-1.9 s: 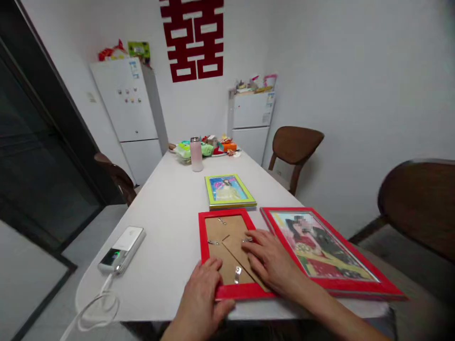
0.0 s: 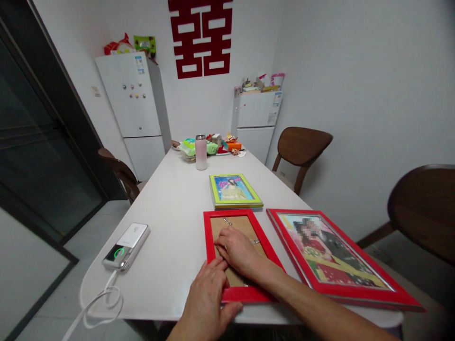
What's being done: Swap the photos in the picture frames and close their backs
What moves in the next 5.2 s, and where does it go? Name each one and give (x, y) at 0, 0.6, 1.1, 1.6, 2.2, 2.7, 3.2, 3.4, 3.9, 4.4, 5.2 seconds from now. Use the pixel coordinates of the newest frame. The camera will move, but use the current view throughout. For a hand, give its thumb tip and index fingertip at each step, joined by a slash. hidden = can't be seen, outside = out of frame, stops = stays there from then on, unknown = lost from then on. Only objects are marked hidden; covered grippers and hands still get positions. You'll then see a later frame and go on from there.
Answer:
red picture frame with purple portrait: (238, 250) (240, 250) (239, 246) (266, 246) (337, 243) (319, 243) (326, 243) stops
lime green picture frame: (234, 189) (234, 189) (234, 189) (234, 189) (234, 189) (234, 189) (235, 189) (232, 198) (218, 225) (238, 260) (232, 261)
photo of woman in yellow dress with cream backing card: (234, 189) (234, 189) (234, 189) (234, 189) (234, 189) (234, 189) (235, 188) (232, 197) (222, 222) hidden hidden
left hand: (238, 307)/(234, 283) (238, 306)/(233, 281) (237, 298)/(233, 286) (287, 311)/(255, 253) (326, 288)/(311, 254) (270, 258)/(259, 237) (236, 231)/(228, 224) (226, 225)/(224, 226) (227, 256)/(217, 233) (252, 322)/(264, 285) (223, 284)/(220, 255)
right hand: (219, 245)/(219, 251) (228, 216)/(229, 218) (271, 217)/(264, 212) (292, 242)/(280, 225) (362, 236)/(353, 223) (333, 223)/(330, 214) (234, 208)/(229, 202) (229, 219)/(224, 211) (231, 262)/(221, 234) (266, 263)/(259, 236) (252, 250)/(243, 244)

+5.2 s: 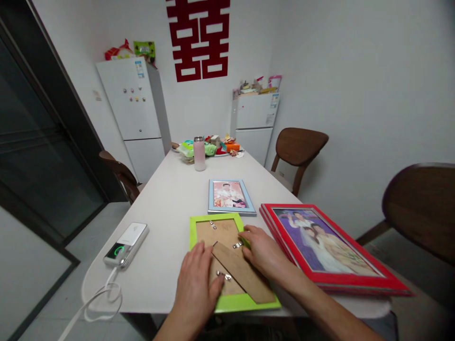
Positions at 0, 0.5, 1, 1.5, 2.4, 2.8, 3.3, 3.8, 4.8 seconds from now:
brown backing board with stand: (227, 256) (223, 256) (222, 256) (219, 256) (225, 258) (228, 257) (193, 256) (159, 261) (149, 266)
photo of woman in yellow dress with cream backing card: hidden hidden hidden hidden hidden hidden (224, 233) (216, 248) (227, 255)
left hand: (219, 279)/(216, 252) (207, 269)/(202, 245) (202, 268)/(201, 245) (201, 270)/(199, 246) (199, 265)/(199, 242) (201, 263)/(198, 239) (182, 244)/(184, 238) (155, 253)/(157, 244) (201, 276)/(198, 252)
right hand: (247, 247)/(238, 241) (238, 245)/(231, 241) (206, 255)/(208, 255) (213, 238)/(210, 237) (228, 239)/(225, 228) (235, 274)/(228, 252) (224, 265)/(217, 245) (221, 285)/(215, 254) (257, 240)/(255, 222)

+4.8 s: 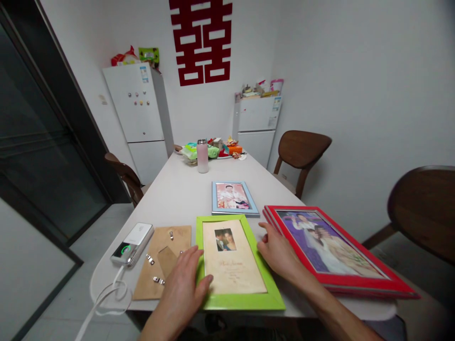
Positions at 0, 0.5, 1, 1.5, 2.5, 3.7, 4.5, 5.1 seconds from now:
brown backing board with stand: (166, 260) (166, 260) (166, 260) (166, 260) (166, 260) (166, 260) (162, 261) (203, 253)
photo of woman in yellow dress with cream backing card: (232, 255) (232, 254) (220, 243) (191, 260) (198, 238) (235, 253) (235, 257) (235, 257)
left hand: (206, 275)/(203, 252) (231, 286)/(224, 256) (227, 278)/(229, 243) (168, 276)/(166, 254) (183, 272)/(191, 247) (220, 292)/(218, 267) (158, 304)/(157, 272) (205, 290)/(202, 258)
right hand: (261, 241)/(259, 223) (253, 246)/(251, 222) (244, 236)/(246, 211) (256, 246)/(254, 229) (209, 234)/(202, 234) (243, 233)/(241, 232) (173, 296)/(173, 264) (236, 278)/(221, 257)

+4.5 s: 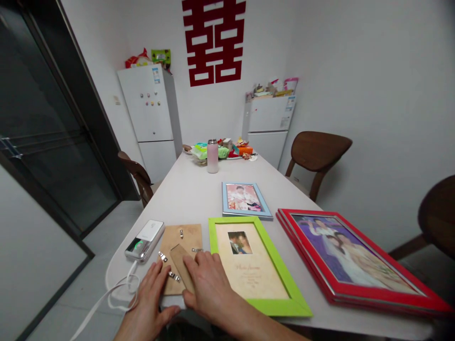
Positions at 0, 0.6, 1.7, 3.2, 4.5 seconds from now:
brown backing board with stand: (179, 258) (229, 250) (250, 249) (249, 250) (244, 249)
left hand: (169, 300)/(169, 268) (218, 290)/(215, 257) (248, 316)/(239, 285) (243, 315)/(237, 293) (244, 318)/(237, 293)
right hand: (186, 293)/(185, 261) (251, 280)/(235, 257) (261, 242)/(256, 247) (259, 293)/(249, 296) (233, 228)/(231, 230)

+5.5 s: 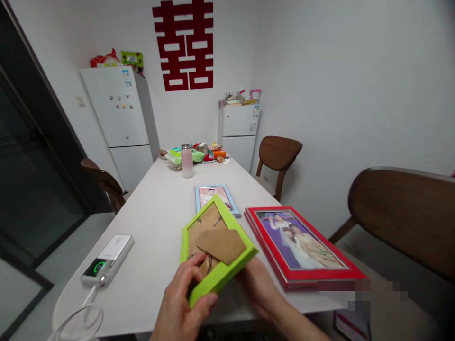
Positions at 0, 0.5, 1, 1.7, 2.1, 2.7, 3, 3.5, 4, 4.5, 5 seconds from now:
lime green picture frame: (215, 246) (265, 234) (294, 237) (293, 231) (293, 232) (302, 237) stops
photo of woman in yellow dress with cream backing card: hidden (265, 230) (294, 235) (293, 230) (293, 231) (302, 237) stops
light blue picture frame: (215, 198) (215, 198) (215, 198) (217, 199) (215, 232) (216, 260) (200, 246) (205, 259) (203, 258) (205, 259) (207, 258)
brown backing board with stand: hidden hidden hidden hidden hidden hidden (203, 246) (203, 257) stops
pink portrait photo with cream backing card: (215, 195) (215, 195) (215, 195) (217, 198) (216, 231) (216, 254) hidden hidden hidden hidden hidden
left hand: (213, 296)/(206, 293) (276, 270)/(239, 225) (291, 283)/(275, 249) (226, 223)/(223, 212) (225, 274)/(222, 254) (235, 318)/(237, 289) (185, 264)/(175, 240) (179, 296)/(173, 274) (189, 293)/(190, 287) (190, 292)/(190, 289) (184, 284)/(190, 280)
right hand: (234, 246)/(225, 246) (291, 230)/(281, 216) (319, 228)/(311, 217) (267, 256)/(261, 236) (277, 266)/(270, 243) (287, 277)/(280, 258) (235, 275)/(228, 256) (217, 281)/(212, 261) (194, 266)/(192, 258) (207, 246)/(202, 243) (213, 238)/(208, 239)

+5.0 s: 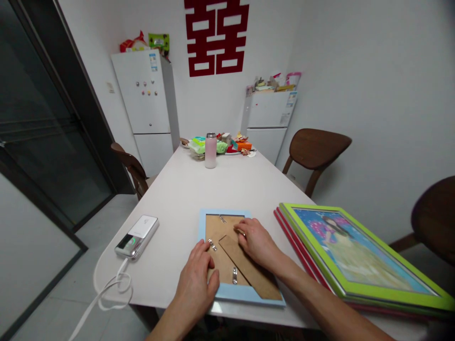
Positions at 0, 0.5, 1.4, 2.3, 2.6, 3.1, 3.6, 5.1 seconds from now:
light blue picture frame: (234, 251) (233, 251) (243, 251) (249, 254) stops
brown backing board with stand: (232, 249) (231, 250) (218, 244) (184, 252) (171, 254) stops
pink portrait photo with cream backing card: hidden hidden (245, 231) (246, 248) (245, 248) (201, 245) (204, 249) (243, 249)
left hand: (210, 273)/(217, 270) (209, 272)/(216, 266) (193, 241)/(186, 228) (171, 253)/(167, 235) (262, 292)/(253, 245) (186, 266)/(181, 246) (188, 274)/(185, 258) (237, 292)/(235, 265)
right hand: (240, 231)/(234, 232) (225, 224)/(220, 216) (245, 247)/(240, 232) (272, 243)/(268, 217) (264, 241)/(266, 215) (269, 246)/(266, 229) (240, 245)/(237, 228) (256, 237)/(251, 226)

